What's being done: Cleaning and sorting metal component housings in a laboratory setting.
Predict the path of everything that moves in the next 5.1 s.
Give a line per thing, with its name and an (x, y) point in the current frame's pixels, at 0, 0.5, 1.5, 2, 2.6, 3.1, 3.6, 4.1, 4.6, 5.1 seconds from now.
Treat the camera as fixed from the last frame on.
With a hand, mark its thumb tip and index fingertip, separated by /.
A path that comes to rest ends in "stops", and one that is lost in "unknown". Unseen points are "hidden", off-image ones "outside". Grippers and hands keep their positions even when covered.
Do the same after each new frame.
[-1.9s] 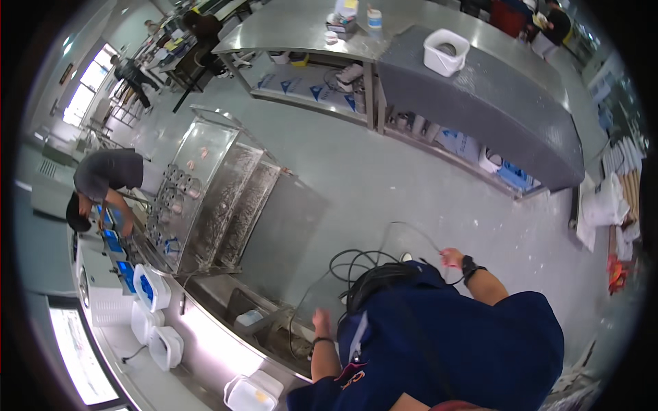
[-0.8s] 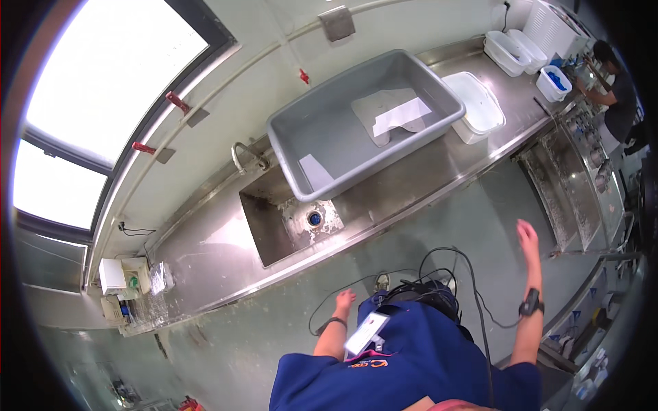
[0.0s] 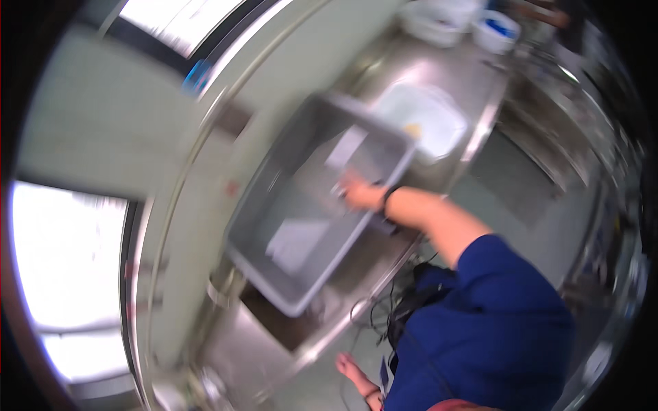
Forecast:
grey-white cloth: (329, 180) (297, 198) (275, 245) (231, 253) (262, 225) (266, 217) (271, 208) (280, 206) (219, 253) (217, 366)
left hand: (337, 351)/(339, 350) (234, 271)/(220, 262) (237, 275)/(235, 269) (232, 244)/(227, 240) (289, 226)/(297, 232) (248, 219)/(260, 201) (243, 213)/(249, 223) (278, 232)/(277, 231) (223, 251)/(234, 250) (222, 376)/(228, 370)
right hand: (352, 199)/(348, 189) (290, 195)/(271, 197) (284, 214)/(292, 201) (219, 231)/(229, 246) (226, 194)/(216, 189) (270, 230)/(238, 221) (265, 217)/(258, 197) (288, 218)/(287, 214) (240, 265)/(219, 244) (209, 380)/(210, 375)

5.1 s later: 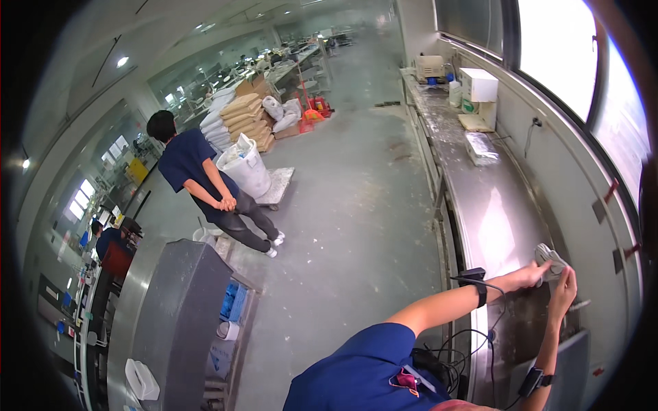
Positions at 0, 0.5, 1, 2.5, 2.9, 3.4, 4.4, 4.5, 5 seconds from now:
grey-white cloth: (550, 261) (519, 205) (549, 201) hidden hidden hidden hidden hidden hidden
left hand: (546, 263)/(532, 258) (504, 197)/(503, 196) (526, 194)/(527, 194) (486, 206)/(484, 209) (461, 251)/(458, 255) (433, 299)/(429, 296) (328, 410)/(333, 407) outside outside
right hand: (565, 264)/(561, 263) (519, 219)/(525, 212) (564, 184)/(568, 189) (525, 316)/(525, 317) (404, 399)/(405, 384) (289, 313)/(296, 307) (192, 388)/(191, 388) (168, 393)/(168, 393) (156, 405)/(149, 403)

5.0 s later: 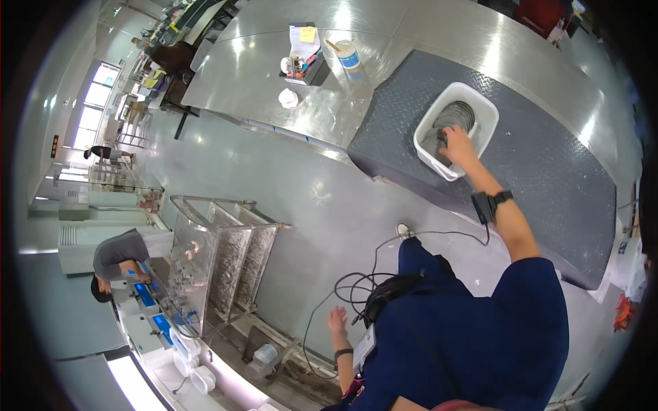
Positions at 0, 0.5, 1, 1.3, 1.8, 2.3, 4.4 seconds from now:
flat grey metal plate: hidden hidden (270, 183) (192, 292) (191, 279) (194, 215) (192, 206)
flat grey metal plate: hidden hidden hidden hidden (214, 284) (215, 255) (206, 210)
left hand: (333, 307)/(337, 306) (331, 316)/(335, 313) (200, 265)/(208, 239) (193, 300)/(186, 279) (195, 293)/(196, 280) (203, 262)/(206, 253) (264, 316)/(273, 317)
right hand: (444, 152)/(444, 133) (444, 153)/(452, 135) (273, 182)/(271, 155) (200, 282)/(182, 269) (190, 270)/(190, 269) (199, 214)/(200, 212) (363, 273)/(368, 269)

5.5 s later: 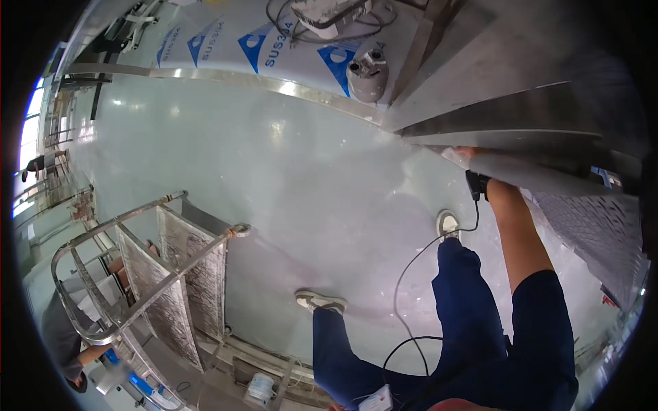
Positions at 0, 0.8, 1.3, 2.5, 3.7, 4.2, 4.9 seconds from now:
cup-shaped metal housing: hidden (452, 369) hidden (547, 277) hidden outside outside
metal housing with holes: hidden (369, 374) (410, 164) hidden hidden hidden hidden
left hand: (337, 395)/(335, 397) (357, 369)/(384, 314) (143, 166)/(285, 57) (443, 148)/(446, 150) unknown
right hand: (453, 152)/(454, 121) outside/(516, 348) unknown

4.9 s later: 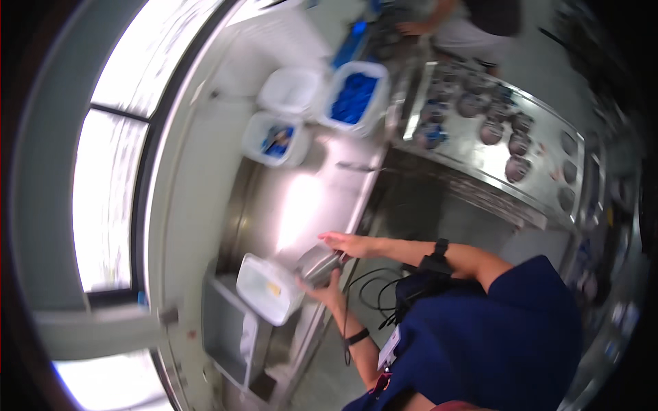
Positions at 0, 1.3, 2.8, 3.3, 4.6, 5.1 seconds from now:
flat grey metal plate: (566, 199) (479, 186) (506, 195) (558, 204) hidden (562, 203)
cup-shaped metal housing: (319, 264) (292, 270) (282, 256) (299, 282) (324, 334) (336, 328)
air blow gun with hose: (355, 166) (355, 166) (355, 166) (355, 166) (332, 282) (353, 323)
left hand: (335, 271)/(298, 274) (312, 267)/(274, 272) (297, 250)/(273, 253) (285, 296)/(288, 274) (318, 345)/(318, 336) (332, 333)/(319, 325)
right hand: (327, 239)/(322, 240) (489, 182)/(487, 180) (514, 199)/(516, 200) (573, 209)/(572, 211) (335, 282)/(344, 267) (353, 319)/(359, 296)

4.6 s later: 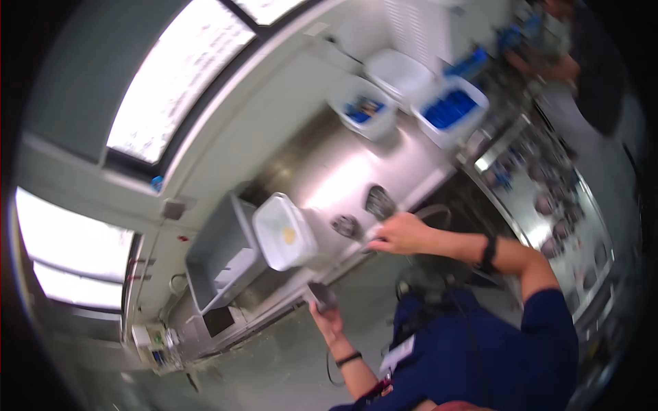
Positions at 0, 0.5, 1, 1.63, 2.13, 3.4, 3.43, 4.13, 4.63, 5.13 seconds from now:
cup-shaped metal housing: (322, 297) (338, 296) (347, 306) (342, 314) (328, 321) (393, 240) (392, 243) (408, 291) (419, 292) (415, 294)
air blow gun with hose: (372, 245) (369, 285) (360, 276) (362, 300) (381, 276) (490, 253) (497, 260) (571, 296) (571, 293) (582, 286)
left hand: (311, 304)/(315, 296) (333, 298)/(324, 286) (336, 307)/(332, 296) (332, 320)/(334, 307) (312, 330)/(321, 310) (385, 235)/(397, 231) (384, 236)/(397, 232) (400, 287)/(412, 279) (412, 289)/(420, 281) (407, 291)/(415, 284)
right hand: (373, 248)/(385, 241) (372, 288)/(388, 271) (365, 293)/(379, 277) (365, 318)/(374, 300) (381, 287)/(392, 273) (491, 256)/(492, 264) (500, 262)/(498, 271) (572, 298)/(574, 299) stops

